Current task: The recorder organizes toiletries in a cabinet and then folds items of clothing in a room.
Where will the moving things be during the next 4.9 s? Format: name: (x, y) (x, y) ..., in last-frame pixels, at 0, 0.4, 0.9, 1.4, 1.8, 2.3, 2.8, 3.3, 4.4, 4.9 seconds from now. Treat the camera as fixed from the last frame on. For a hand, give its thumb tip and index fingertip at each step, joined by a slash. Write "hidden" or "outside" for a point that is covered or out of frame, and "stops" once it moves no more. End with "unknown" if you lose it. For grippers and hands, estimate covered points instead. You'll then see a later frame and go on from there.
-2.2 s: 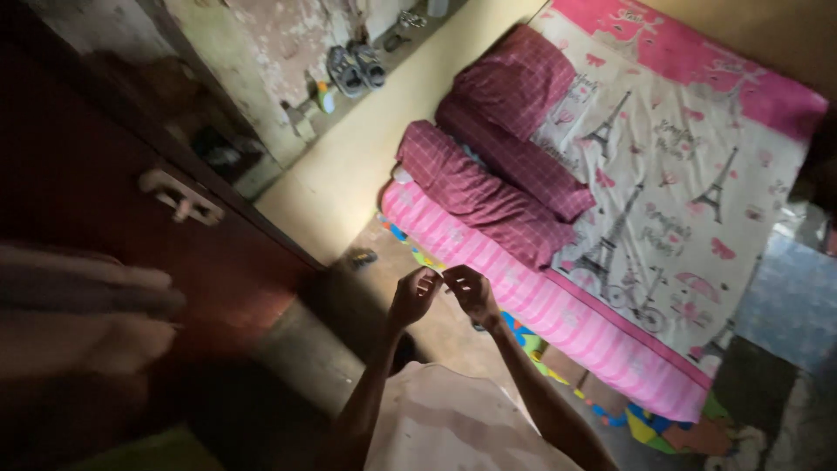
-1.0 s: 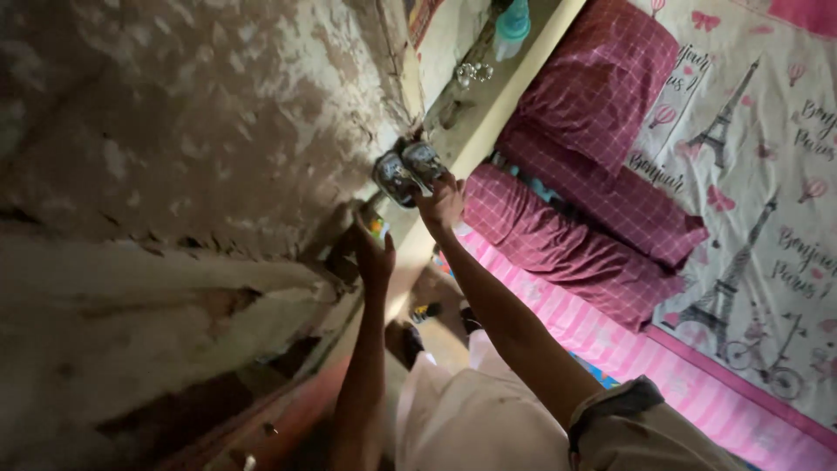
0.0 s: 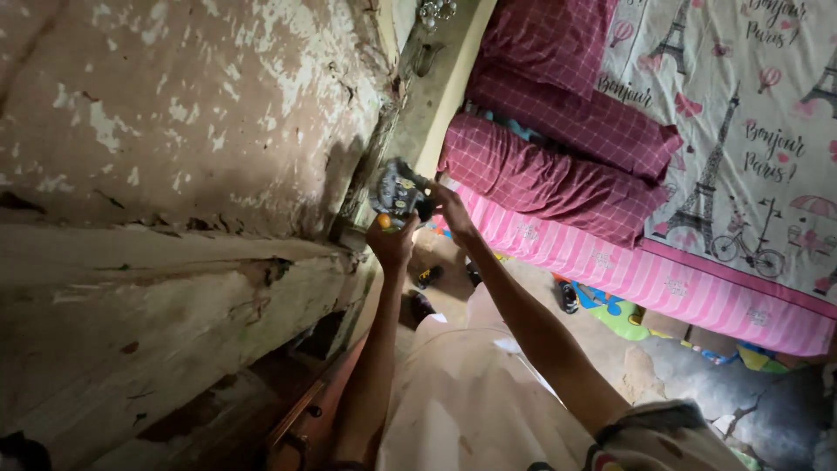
grey patterned child's clog: (395, 199) (381, 197) (377, 198) (376, 189) (374, 176) (375, 171) (373, 164) (346, 204) hidden hidden
grey patterned child's clog: (404, 177) (391, 132) (380, 136) (384, 139) (384, 139) (384, 139) (383, 133) (363, 175) hidden hidden
green bottle with orange cap: (386, 224) (376, 225) (372, 226) (372, 218) (375, 220) (382, 225) (377, 226) (369, 227) (504, 264) (439, 290)
left hand: (412, 211)/(401, 214) (400, 209)/(385, 225) (397, 208)/(380, 214) (398, 199)/(385, 202) (393, 203)/(380, 201) (403, 210)/(398, 212) (399, 213)/(395, 216) (391, 212)/(388, 211) (506, 270)/(498, 274) (430, 290)/(432, 283)
right hand: (437, 188)/(423, 185) (398, 152)/(407, 145) (389, 155)/(395, 154) (409, 200)/(405, 197) (401, 177)/(398, 174) (398, 174)/(400, 176) (396, 164)/(395, 157) (373, 214)/(368, 194) (553, 291)/(547, 290) (570, 309)/(574, 302)

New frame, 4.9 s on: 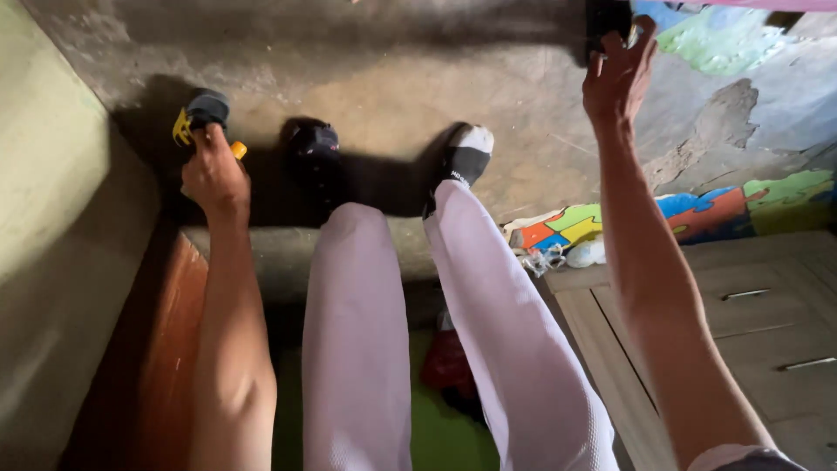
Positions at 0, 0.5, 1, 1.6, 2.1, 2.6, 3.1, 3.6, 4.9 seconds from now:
navy and yellow child's sandal: (201, 118) (233, 242) hidden hidden hidden hidden hidden hidden hidden
navy and yellow child's sandal: (607, 24) (352, 169) hidden hidden hidden hidden hidden hidden hidden
green bottle with orange cap: (237, 152) (282, 297) hidden hidden hidden hidden hidden hidden hidden
left hand: (219, 149)/(212, 131) (288, 289)/(274, 250) unknown
right hand: (593, 60)/(610, 39) (372, 198)/(367, 184) unknown

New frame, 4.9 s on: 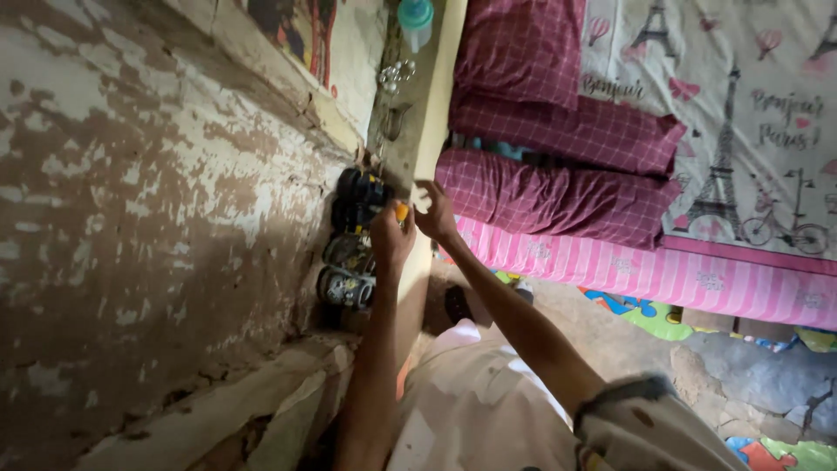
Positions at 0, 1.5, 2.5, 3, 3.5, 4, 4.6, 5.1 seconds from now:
green bottle with orange cap: (402, 212) (413, 179) (447, 150) (503, 164) (494, 151) (483, 69) (482, 47) (476, 61)
pearl hair clip: (396, 73) (428, 162) (467, 156) hidden hidden hidden hidden hidden
dark metal hair clip: (391, 123) (391, 123) (451, 132) (513, 165) (509, 161) hidden hidden hidden
left hand: (411, 205)/(404, 207) (426, 162)/(429, 165) (460, 127)/(465, 133) (517, 144)/(518, 162) (511, 128)/(505, 150) (497, 35)/(499, 56) (495, 25)/(499, 45) (490, 45)/(492, 61)
right hand: (411, 204)/(415, 180) (421, 147)/(422, 154) (468, 138)/(462, 129) (533, 150)/(523, 146) (543, 117)/(534, 113) outside outside outside

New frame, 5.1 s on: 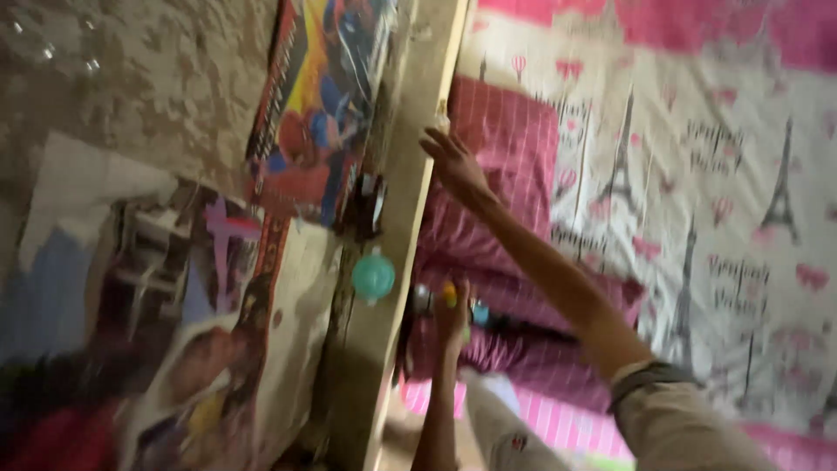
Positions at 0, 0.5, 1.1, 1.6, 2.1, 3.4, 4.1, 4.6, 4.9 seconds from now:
green bottle with orange cap: (450, 296) (470, 364) outside outside outside outside outside outside outside
clear perfume bottle with gold cap: (441, 120) (501, 356) outside outside outside outside outside outside outside
left hand: (466, 283)/(467, 296) (485, 333)/(481, 345) outside outside outside outside outside outside outside
right hand: (444, 160)/(420, 138) (500, 383)/(502, 355) outside outside outside outside outside outside outside

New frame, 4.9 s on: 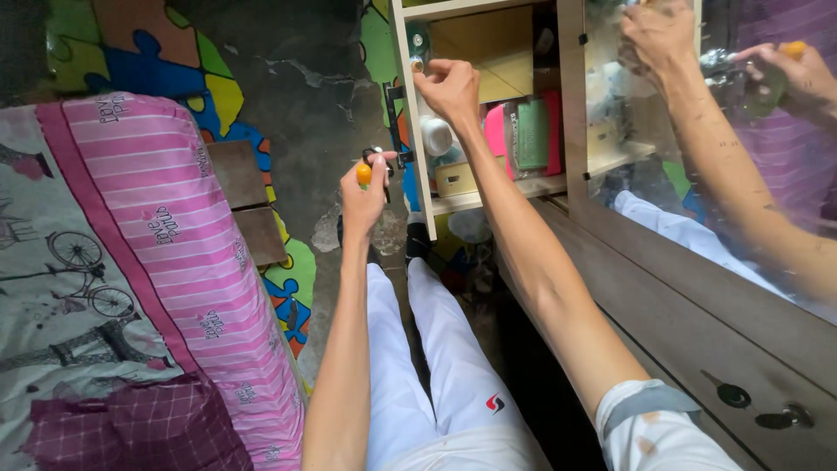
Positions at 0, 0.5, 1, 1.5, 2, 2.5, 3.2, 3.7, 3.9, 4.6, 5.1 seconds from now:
green bottle with orange cap: (365, 175) (419, 214) (438, 218) (442, 212) (433, 213) (493, 117) (435, 96) (467, 103) stops
pearl hair clip: (377, 154) (491, 210) (522, 138) (518, 155) (518, 155) (518, 155) (518, 155) (518, 155) (518, 155) hidden hidden
dark metal hair clip: (371, 156) (457, 182) (468, 193) (470, 204) (457, 185) (466, 191) (466, 191) (466, 191) (466, 191) hidden hidden
clear perfume bottle with gold cap: (420, 69) (441, 75) stops
wooden cabinet drawer: (481, 107) (481, 107) (481, 107) (481, 107) (481, 107) (481, 107) (481, 107) (490, 102) (502, 102) (537, 99) (537, 99)
left hand: (382, 159)/(395, 157) (433, 177)/(454, 174) (450, 182)/(456, 193) (455, 176)/(454, 182) (398, 183)/(403, 158) (429, 148)/(412, 128) (431, 181)/(419, 162) (422, 156)/(430, 163) (449, 169)/(447, 159) (447, 221)/(444, 214) (442, 219)/(438, 208)
right hand: (416, 72)/(427, 64) (448, 211)/(427, 178) (494, 145)/(498, 145) (465, 200)/(456, 211) (453, 184)/(461, 172) (477, 115)/(480, 107) (430, 101)/(446, 85) (413, 245)/(418, 209) (428, 234)/(438, 191) (490, 199)/(531, 169) (459, 205)/(462, 195)

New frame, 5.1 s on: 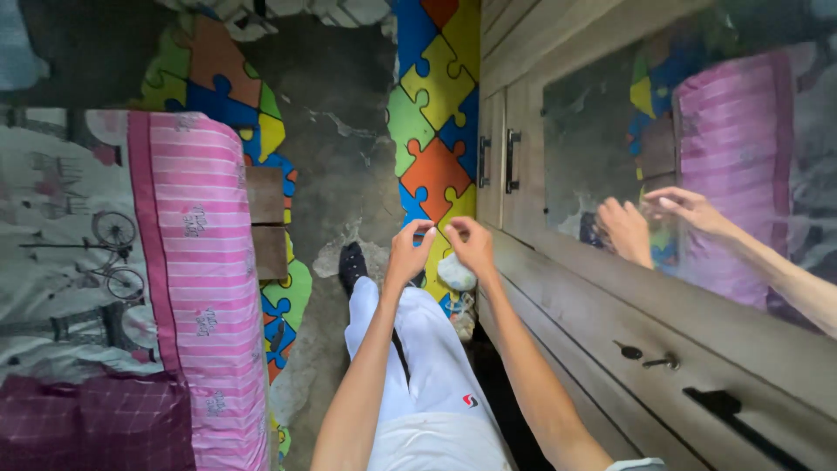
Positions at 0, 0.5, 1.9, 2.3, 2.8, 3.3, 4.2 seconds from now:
wooden cabinet drawer: (519, 162) (519, 162) (519, 162) (519, 162) (513, 157) (496, 150) (473, 140)
small white tube: hidden hidden (320, 3) (404, 42) (481, 162) (442, 178) hidden
left hand: (432, 230)/(431, 224) (360, 124)/(361, 122) (302, 17)/(302, 18) (379, 38)/(379, 42) (437, 164)/(437, 166) (438, 169)/(437, 172) (424, 149)/(416, 157)
right hand: (447, 227)/(451, 221) (371, 140)/(375, 137) (323, 6)/(324, 7) (402, 45)/(406, 47) (479, 167)/(486, 165) (446, 182)/(450, 181) (421, 171)/(421, 174)

